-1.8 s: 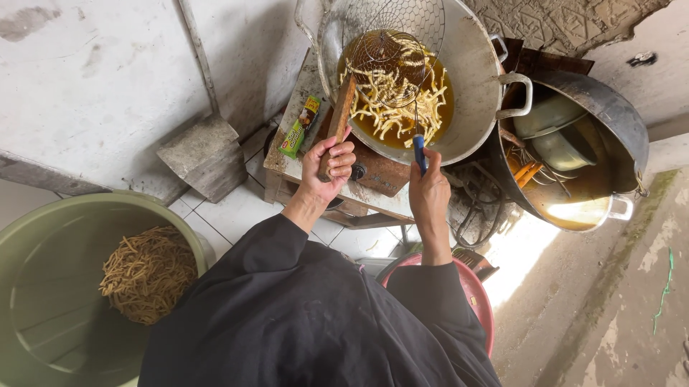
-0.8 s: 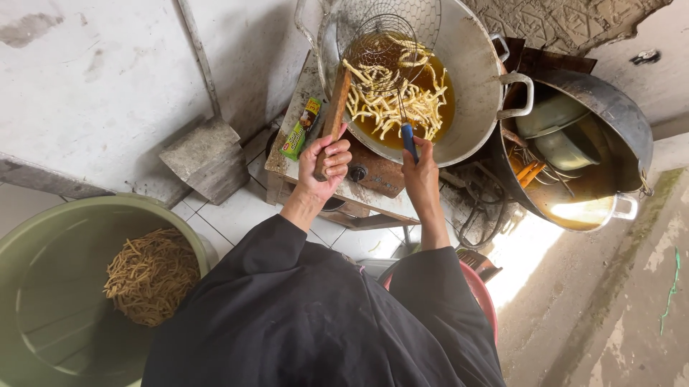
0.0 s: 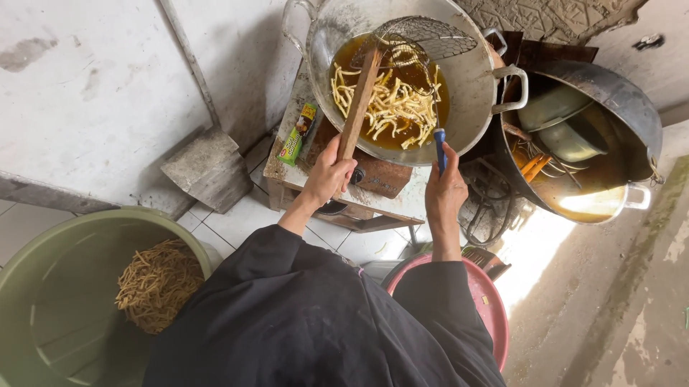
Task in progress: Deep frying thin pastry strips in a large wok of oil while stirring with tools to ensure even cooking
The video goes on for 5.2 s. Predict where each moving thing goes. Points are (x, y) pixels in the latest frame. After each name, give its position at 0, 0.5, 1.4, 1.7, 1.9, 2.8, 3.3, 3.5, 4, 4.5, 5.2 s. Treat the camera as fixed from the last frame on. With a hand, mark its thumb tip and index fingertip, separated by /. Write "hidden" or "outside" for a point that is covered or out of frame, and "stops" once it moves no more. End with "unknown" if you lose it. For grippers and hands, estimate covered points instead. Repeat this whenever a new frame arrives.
large wire mesh strainer with wooden handle: (385, 56) (350, 48) (354, 45) (358, 57) (355, 54) (346, 46) (368, 65) (363, 68) (359, 71) (355, 72) (352, 70)
small wire skimmer with blue handle: (432, 97) (427, 118) (455, 105) (428, 113) (423, 112) (462, 116) (433, 84) (431, 81) (432, 88) (422, 86) (412, 95)
left hand: (355, 162)/(354, 135) (340, 156)/(335, 127) (346, 155)/(338, 127) (348, 162)/(342, 135) (346, 162)/(339, 134) (337, 142)/(337, 126) (335, 134)/(349, 124) (329, 138)/(347, 127) (326, 144)/(345, 130) (324, 145)/(342, 130) (321, 144)/(339, 128)
right hand: (434, 167)/(444, 148) (446, 165)/(453, 152) (458, 147)/(466, 143) (441, 136)/(447, 134) (438, 133)/(442, 134) (489, 151)/(484, 149) (444, 141)/(451, 125) (439, 140)/(445, 121) (434, 150)/(443, 134) (426, 149)/(435, 133) (426, 158)/(430, 139)

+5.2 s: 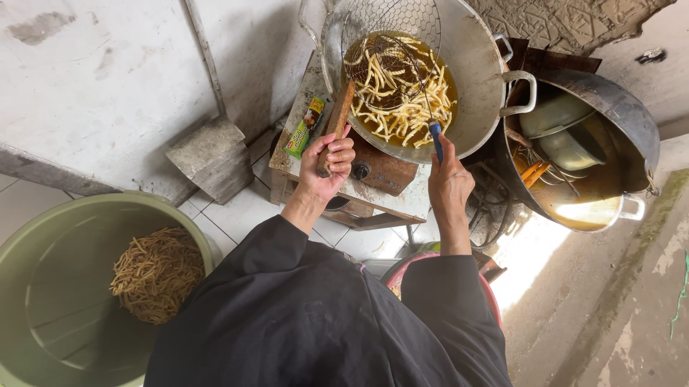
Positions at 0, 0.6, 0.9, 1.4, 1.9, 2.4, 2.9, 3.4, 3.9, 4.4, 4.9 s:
large wire mesh strainer with wooden handle: (367, 66) (366, 60) (364, 60) (364, 57) stops
left hand: (332, 137)/(351, 123) (331, 137)/(349, 122) (324, 137)/(344, 122) (321, 135)/(341, 119) (320, 134)/(339, 119) (322, 132)/(342, 117) (324, 133)/(344, 117) (323, 134)/(342, 119) stops

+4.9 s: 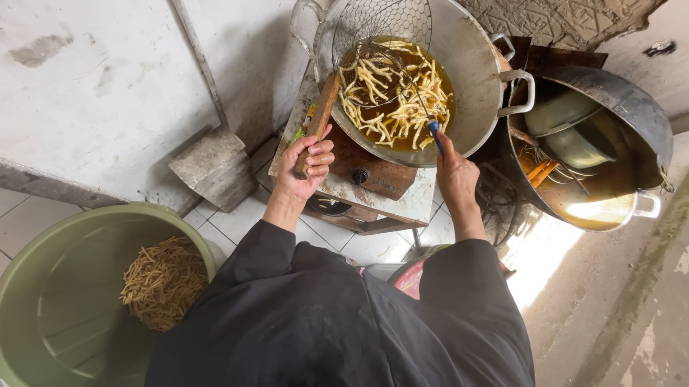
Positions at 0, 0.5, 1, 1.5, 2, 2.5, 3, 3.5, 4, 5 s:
large wire mesh strainer with wooden handle: (352, 61) (353, 59) (348, 58) (374, 59) (400, 62) (367, 41) (369, 55) (357, 44) (357, 56) (357, 61)
small wire skimmer with blue handle: (418, 97) (413, 95) (412, 92) (442, 95) (460, 115) (462, 110) (468, 120) (409, 106) (407, 121) (408, 117)
left hand: (313, 140)/(332, 124) (314, 140)/(333, 123) (312, 142)/(329, 126) (353, 162)/(354, 139) (363, 171)/(358, 138) (351, 149)/(340, 119) (353, 153)/(346, 126) (344, 150)/(339, 121) (339, 161)/(334, 131) (343, 174)/(334, 141)
right hand: (439, 154)/(437, 135) (429, 154)/(428, 132) (430, 151)/(429, 129) (442, 158)/(452, 139) (456, 173)/(467, 158) (468, 160)/(478, 145) (466, 153)/(473, 148) (421, 156)/(429, 146) (410, 188)/(418, 169) (433, 170)/(430, 149)

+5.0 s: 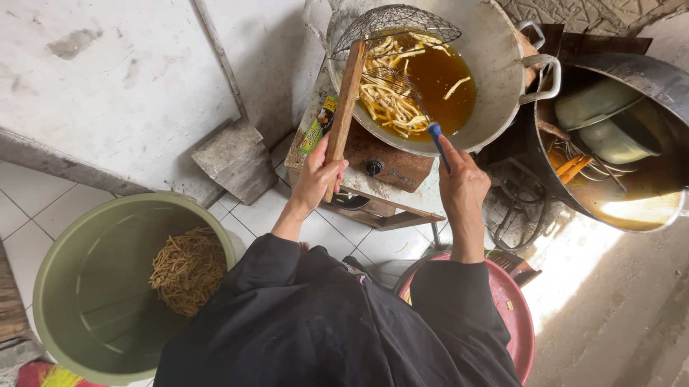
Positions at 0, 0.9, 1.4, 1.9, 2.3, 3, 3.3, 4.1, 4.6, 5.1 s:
large wire mesh strainer with wooden handle: (362, 48) (361, 49) (358, 50) (356, 46) (358, 41) (366, 35) (371, 34) (377, 23) (369, 28) (367, 28)
small wire skimmer with blue handle: (417, 105) (415, 102) (411, 88) (418, 84) (418, 86) (422, 79) (423, 79) (422, 97) (416, 86) (469, 86)
left hand: (347, 162)/(340, 129) (346, 162)/(339, 131) (344, 162)/(339, 130) (344, 160)/(339, 129) (350, 153)/(343, 122) (354, 147)/(348, 115) (356, 145)/(351, 114) (358, 130)/(354, 100) (354, 134)/(350, 104) (352, 134)/(349, 104)
right hand: (442, 160)/(439, 139) (441, 147)/(436, 128) (436, 134)/(435, 114) (440, 127)/(443, 108) (434, 132)/(435, 114) (430, 127)/(437, 109) (431, 126)/(436, 109) (445, 144)/(442, 127) (431, 133)/(432, 114) (472, 136)/(483, 121)

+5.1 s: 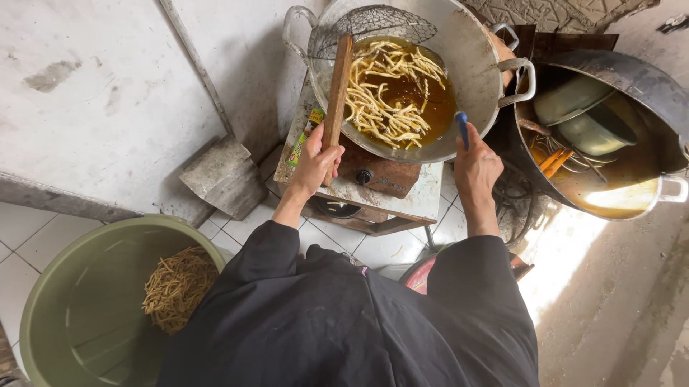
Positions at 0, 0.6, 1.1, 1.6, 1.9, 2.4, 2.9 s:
large wire mesh strainer with wooden handle: (349, 45) (362, 47) (337, 44) (345, 52) (370, 61) (375, 75) (368, 75)
small wire skimmer with blue handle: (452, 94) (460, 97) (389, 71) (420, 99) (449, 124) (438, 119) (459, 114)
left hand: (342, 149)/(337, 119) (341, 156)/(339, 127) (331, 149)/(326, 119) (330, 159)/(327, 128) (339, 166)/(343, 136) (340, 177)/(342, 146) (334, 176)/(340, 151)
right hand: (459, 141)/(468, 126) (471, 150)/(478, 136) (425, 105)/(411, 96) (473, 128)/(457, 117) (499, 167)/(489, 152) (469, 166)/(471, 147) (490, 163)/(494, 146)

